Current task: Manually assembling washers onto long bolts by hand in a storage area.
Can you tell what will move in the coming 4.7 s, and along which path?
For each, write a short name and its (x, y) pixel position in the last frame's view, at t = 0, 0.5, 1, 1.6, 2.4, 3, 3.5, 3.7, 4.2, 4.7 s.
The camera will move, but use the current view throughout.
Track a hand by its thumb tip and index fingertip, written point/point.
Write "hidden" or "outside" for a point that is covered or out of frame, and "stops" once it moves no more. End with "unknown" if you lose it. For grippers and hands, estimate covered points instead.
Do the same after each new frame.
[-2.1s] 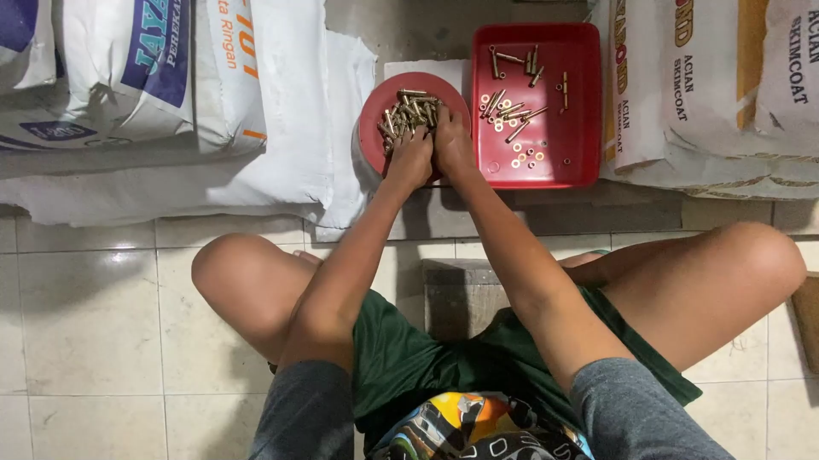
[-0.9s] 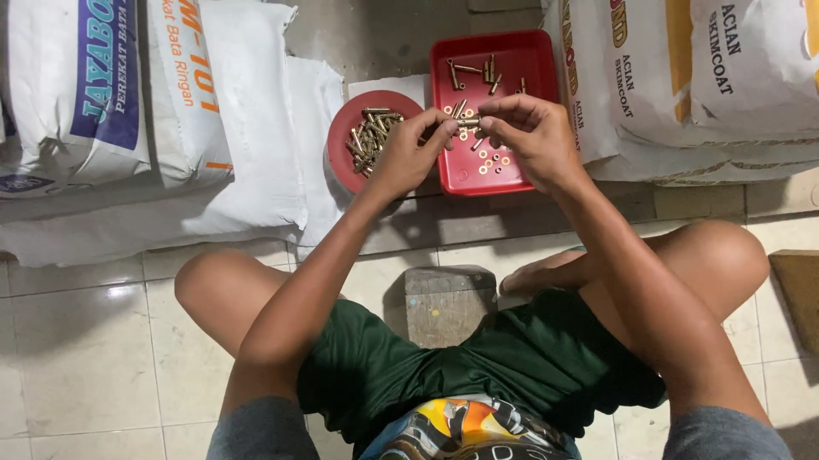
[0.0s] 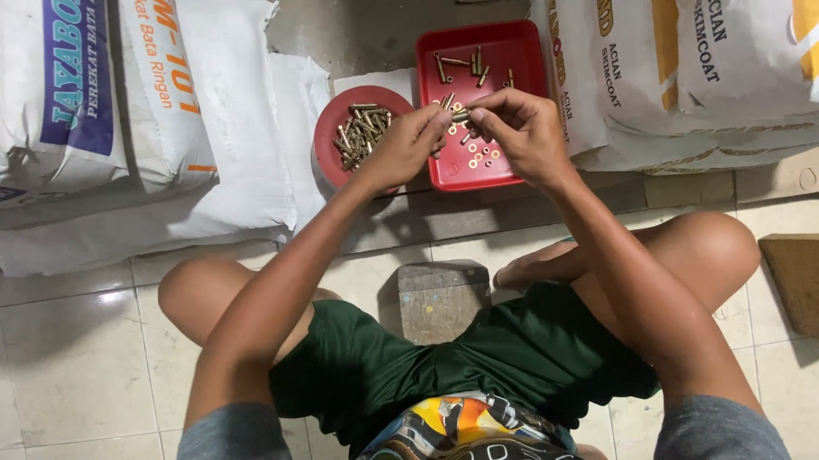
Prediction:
left hand: (442, 116)/(446, 137) (451, 118)/(458, 121) (463, 126)/(457, 115) (458, 126)/(454, 116) (449, 121)/(456, 131) (464, 129)/(459, 115) (463, 131)/(459, 116) (463, 134)/(458, 116) stops
right hand: (474, 112)/(469, 105) (467, 119)/(465, 102) (471, 116)/(469, 118) (472, 117)/(467, 115) (461, 135)/(463, 116) (466, 117)/(465, 128) (467, 123)/(466, 119) (465, 124)/(464, 129) (468, 123)/(463, 127) (466, 130)/(465, 126)

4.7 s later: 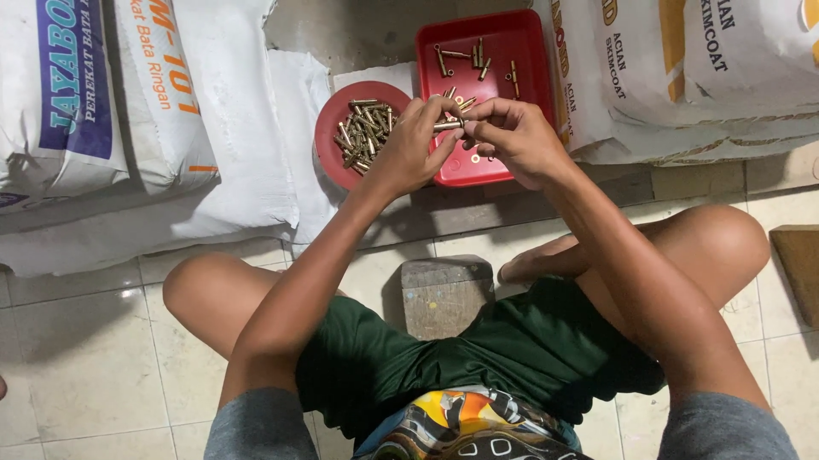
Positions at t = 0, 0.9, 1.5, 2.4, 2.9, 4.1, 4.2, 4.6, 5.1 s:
left hand: (458, 135)/(458, 116) (465, 138)/(461, 116) (460, 134)/(462, 113) (458, 129)/(464, 120) (466, 132)/(462, 112) (468, 131)/(466, 113) (470, 130)/(468, 118) (472, 123)/(469, 119) (468, 112)/(468, 125)
right hand: (465, 126)/(463, 122) (470, 119)/(467, 117) (467, 120)/(467, 103) (463, 129)/(465, 112) (470, 121)/(466, 122) (476, 127)/(475, 114) (476, 122)/(476, 107) (482, 115)/(478, 101) (469, 125)/(466, 109)

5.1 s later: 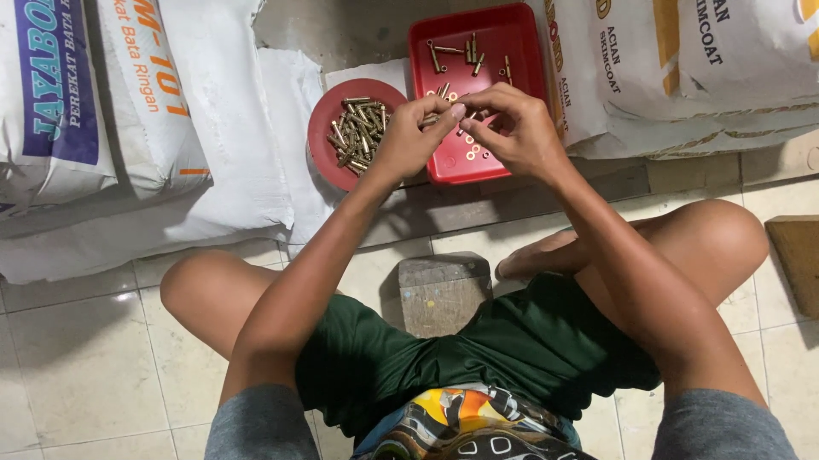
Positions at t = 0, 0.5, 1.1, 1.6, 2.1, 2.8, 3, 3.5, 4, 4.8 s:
brass anchor bolt: (438, 119) (443, 110) (454, 111) (469, 109) hidden hidden hidden hidden hidden hidden
brass anchor bolt: hidden hidden hidden hidden hidden hidden hidden hidden (425, 113) (450, 125)
left hand: (462, 109)/(462, 123) (465, 114)/(472, 107) (452, 106)/(457, 108) (455, 112)/(464, 108) (449, 102)/(454, 82) (373, 131)/(374, 118) (375, 152)/(374, 139) (372, 148)/(373, 134) (432, 125)/(438, 117) (445, 128)/(446, 147)
right hand: (464, 123)/(460, 106) (470, 112)/(468, 108) (467, 114)/(462, 101) (487, 95)/(486, 112) (504, 90)/(505, 99) (400, 153)/(390, 145) (393, 134)/(365, 116) (396, 127)/(393, 120) (435, 112)/(436, 101) (456, 122)/(452, 115)

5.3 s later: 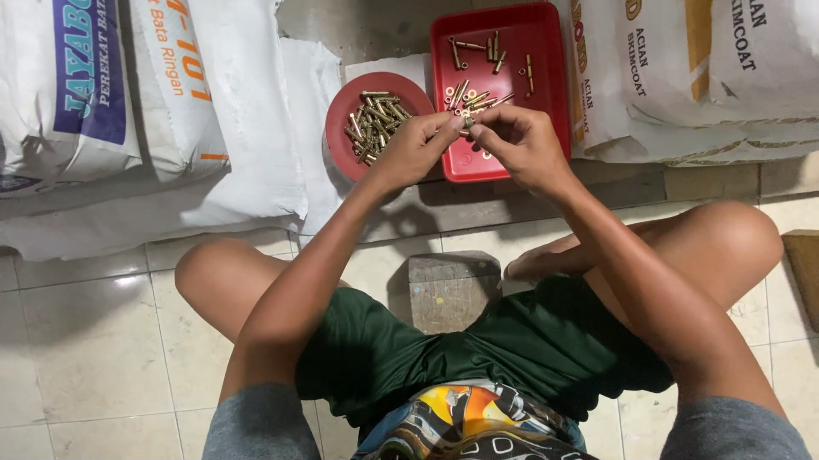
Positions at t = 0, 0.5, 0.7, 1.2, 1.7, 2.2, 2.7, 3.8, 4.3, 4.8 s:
brass anchor bolt: (466, 124) (466, 123) (465, 124) (461, 131) (455, 121) (471, 123) (464, 120) (465, 122) (455, 125) (449, 125)
left hand: (466, 120)/(447, 149) (465, 127)/(449, 150) (466, 126)/(448, 149) (469, 110)/(467, 149) (474, 122)/(476, 112) (464, 121)/(474, 131) (475, 129)/(475, 112) (476, 130)/(477, 115) stops
right hand: (472, 128)/(466, 124) (479, 119)/(470, 124) (472, 129)/(470, 98) (473, 135)/(466, 118) (483, 113)/(477, 111) (483, 127)/(480, 116) (479, 123)/(479, 111) (486, 117)/(483, 126) (481, 127)/(476, 113) (505, 101)/(499, 82)

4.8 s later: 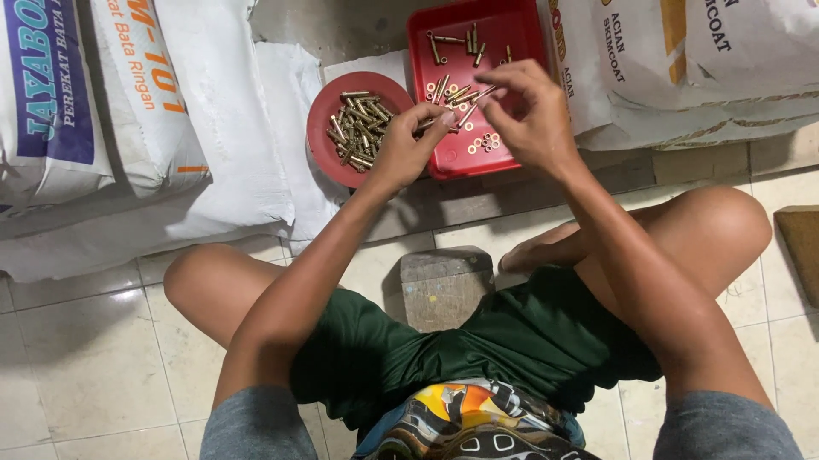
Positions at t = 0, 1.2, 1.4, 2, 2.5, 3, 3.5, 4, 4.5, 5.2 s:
brass anchor bolt: (433, 123) (446, 125) (447, 124) (478, 104) (439, 155) stops
left hand: (452, 116)/(458, 116) (448, 118)/(456, 113) (447, 119)/(453, 108) (459, 109)/(473, 99) (376, 86)/(386, 73) (372, 153)/(372, 138) (360, 166)/(367, 143) (367, 141)/(372, 128) (426, 121)/(432, 101) (448, 113)/(450, 103)
right hand: (482, 97)/(475, 78) (463, 121)/(456, 107) (462, 126)/(459, 114) (505, 90)/(499, 110) (472, 86)/(469, 80) (390, 150)/(388, 145) (386, 150)/(384, 143) (387, 141)/(382, 136) (445, 116)/(447, 86) (456, 110)/(455, 103)

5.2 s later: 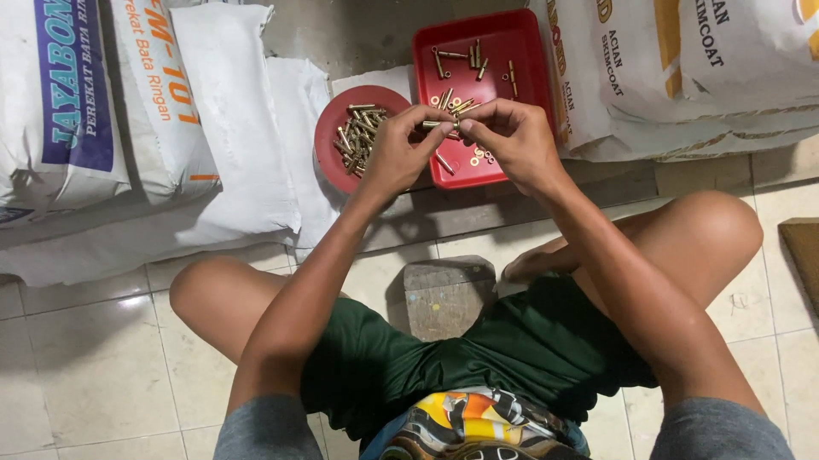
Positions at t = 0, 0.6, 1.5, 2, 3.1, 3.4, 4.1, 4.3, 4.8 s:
left hand: (453, 124)/(455, 114) (457, 126)/(459, 115) (454, 131)/(464, 133) (458, 132)/(465, 135) (457, 132)/(465, 139) (458, 133)/(464, 139) (462, 141)/(465, 125) stops
right hand: (461, 121)/(459, 115) (464, 125)/(463, 114) (462, 128)/(459, 118) (465, 124)/(458, 117) (463, 130)/(460, 111) (463, 133)/(462, 111) (477, 115)/(472, 122) (471, 133)/(467, 126) (471, 124)/(470, 133)

